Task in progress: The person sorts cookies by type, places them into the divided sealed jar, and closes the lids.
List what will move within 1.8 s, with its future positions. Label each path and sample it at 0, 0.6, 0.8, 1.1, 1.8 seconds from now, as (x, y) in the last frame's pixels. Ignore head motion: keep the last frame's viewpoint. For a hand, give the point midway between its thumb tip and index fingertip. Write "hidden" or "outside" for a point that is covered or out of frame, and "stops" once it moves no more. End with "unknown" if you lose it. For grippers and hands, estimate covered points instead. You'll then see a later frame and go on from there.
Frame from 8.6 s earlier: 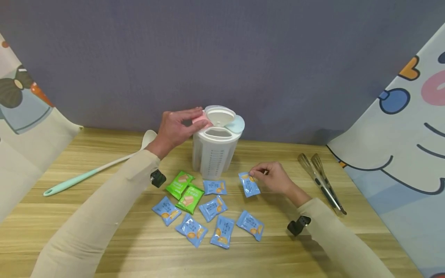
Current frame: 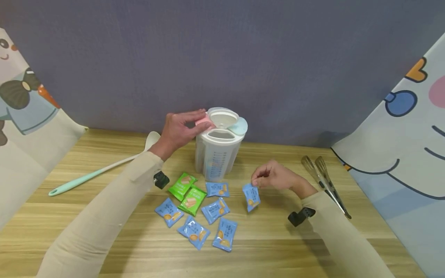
blue cookie packet: (252, 197) (255, 155) (257, 146) (255, 136) hidden
right hand: (256, 186) (267, 147) (270, 139) (270, 129) unknown

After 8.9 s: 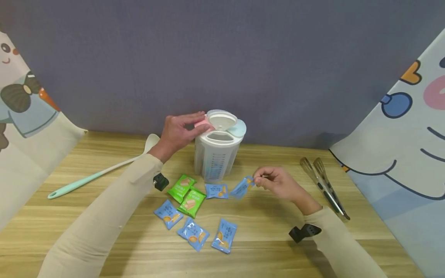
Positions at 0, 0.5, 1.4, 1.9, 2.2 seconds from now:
blue cookie packet: (241, 188) (261, 168) (247, 124) (234, 128) hidden
right hand: (258, 183) (275, 163) (263, 125) (251, 126) unknown

